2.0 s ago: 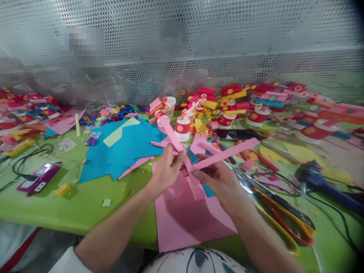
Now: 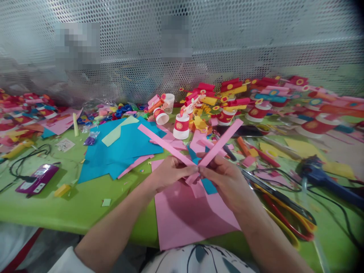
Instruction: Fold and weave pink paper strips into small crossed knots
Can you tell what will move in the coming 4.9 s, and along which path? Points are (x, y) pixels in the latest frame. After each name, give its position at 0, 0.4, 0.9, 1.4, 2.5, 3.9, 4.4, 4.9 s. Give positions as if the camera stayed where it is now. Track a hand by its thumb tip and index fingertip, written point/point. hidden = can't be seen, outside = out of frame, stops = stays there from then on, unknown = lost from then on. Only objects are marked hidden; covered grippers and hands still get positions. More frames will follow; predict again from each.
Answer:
pink paper strip: (216, 149) (219, 147) (214, 142) (217, 138) (219, 135) (222, 135) (214, 140) (212, 143)
left hand: (202, 168)/(199, 173) (200, 167)/(197, 174) (199, 166)/(197, 174) (199, 167)/(197, 174) (197, 163)/(196, 168) (197, 162)/(197, 168) (195, 161)/(195, 165) (194, 168)/(195, 167)
right hand: (198, 166)/(197, 157) (201, 162)/(202, 158) (202, 160)/(201, 158) (200, 161)/(200, 160) (199, 161)/(199, 162) (196, 166)/(197, 163) stops

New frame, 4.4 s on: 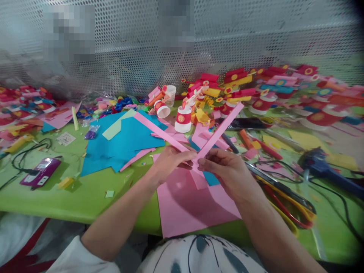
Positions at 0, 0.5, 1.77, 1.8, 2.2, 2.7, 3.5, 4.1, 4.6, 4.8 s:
pink paper strip: (219, 132) (216, 135) (213, 136) (213, 136) (215, 134) (215, 132) (224, 137) (187, 200) stops
left hand: (198, 153)/(198, 157) (198, 160)/(198, 159) (200, 155)/(198, 157) (199, 155)/(198, 156) (199, 155)/(198, 157) (200, 153)/(198, 156) (199, 152)/(197, 157) (203, 154)/(202, 153) stops

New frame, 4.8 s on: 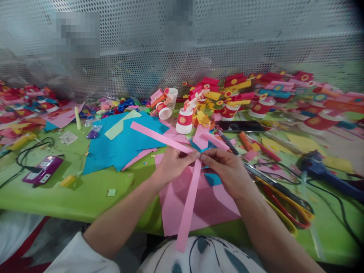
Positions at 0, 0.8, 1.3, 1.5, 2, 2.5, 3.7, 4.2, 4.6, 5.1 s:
pink paper strip: (166, 140) (181, 125) (178, 120) (180, 120) (181, 126) (177, 128) (176, 130) (172, 128) stops
pink paper strip: (190, 201) (274, 184) (235, 139) (236, 141) (235, 139) (230, 140) (226, 142) (220, 137) (223, 140) (221, 136)
left hand: (204, 153)/(200, 159) (208, 160)/(205, 161) (199, 151)/(195, 155) (200, 152)/(195, 157) (203, 154)/(198, 156) (200, 152)/(195, 156) (200, 154)/(198, 158) (196, 149)/(194, 153) stops
right hand: (199, 155)/(201, 157) (206, 163)/(203, 160) (201, 154)/(202, 156) (201, 154)/(201, 158) (201, 153)/(204, 160) (203, 152)/(202, 160) (198, 159)/(201, 162) stops

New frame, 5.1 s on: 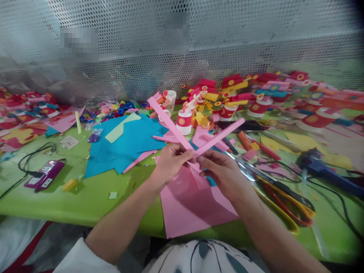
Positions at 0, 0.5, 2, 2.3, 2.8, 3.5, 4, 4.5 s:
pink paper strip: (173, 128) (175, 130) (181, 131) (194, 127) (174, 137) (172, 140) (171, 146) (172, 147)
pink paper strip: (220, 136) (227, 137) (246, 130) (256, 133) (210, 120) (224, 119) (220, 119) (218, 115)
left hand: (196, 150)/(194, 156) (198, 151)/(196, 157) (203, 153)/(196, 161) (209, 160)/(210, 154) (202, 151)/(200, 154) (202, 151)/(200, 154) (200, 152)/(201, 159) (199, 151)/(200, 157)
right hand: (198, 157)/(198, 158) (197, 157)/(198, 158) (203, 154)/(206, 160) (208, 153)/(208, 156) (206, 158)/(199, 154) (203, 154)/(203, 154) (201, 156)/(203, 159) (200, 156)/(201, 154)

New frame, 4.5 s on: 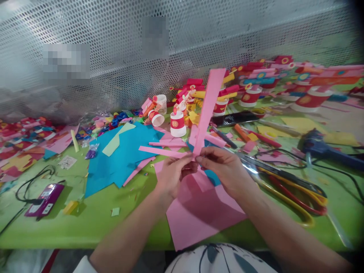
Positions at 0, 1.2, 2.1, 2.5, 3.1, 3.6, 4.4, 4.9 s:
pink paper strip: (167, 152) (164, 153) (162, 152) (166, 149) (158, 149) (166, 147) (160, 147) (162, 148)
pink paper strip: (206, 114) (188, 192) (183, 191) (182, 193) (180, 193) (185, 195) (183, 193) (188, 192)
left hand: (194, 153)/(196, 159) (196, 151)/(196, 153) (195, 151)/(197, 153) (200, 152)/(201, 154) (199, 155)/(201, 161) (198, 153)/(204, 158) (194, 151)/(198, 158) (200, 154)/(201, 158)
right hand: (195, 158)/(197, 155) (197, 155)/(199, 158) (196, 160)/(197, 158) (199, 162)/(201, 160) (200, 156)/(198, 161) (199, 153)/(202, 164) (193, 161)/(196, 162) (196, 158)/(200, 162)

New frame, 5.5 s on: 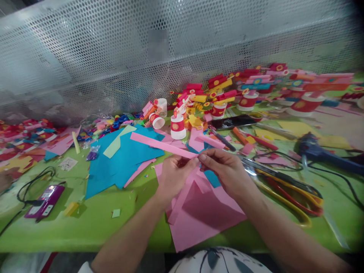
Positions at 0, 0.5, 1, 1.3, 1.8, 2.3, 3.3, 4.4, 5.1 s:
pink paper strip: (164, 146) (164, 147) (165, 145) (165, 146) (165, 143) (172, 162) (241, 193) (224, 187) (225, 187)
pink paper strip: (182, 193) (181, 194) (178, 195) (179, 195) (189, 201) (189, 202) (179, 192) (177, 187) (173, 190)
left hand: (200, 158)/(201, 161) (200, 159)/(201, 161) (202, 161)/(203, 162) (200, 159)/(201, 160) (189, 154)/(195, 158) (197, 158)/(194, 159) (195, 153)/(195, 160) (197, 154)/(192, 161) (197, 156)/(193, 161)

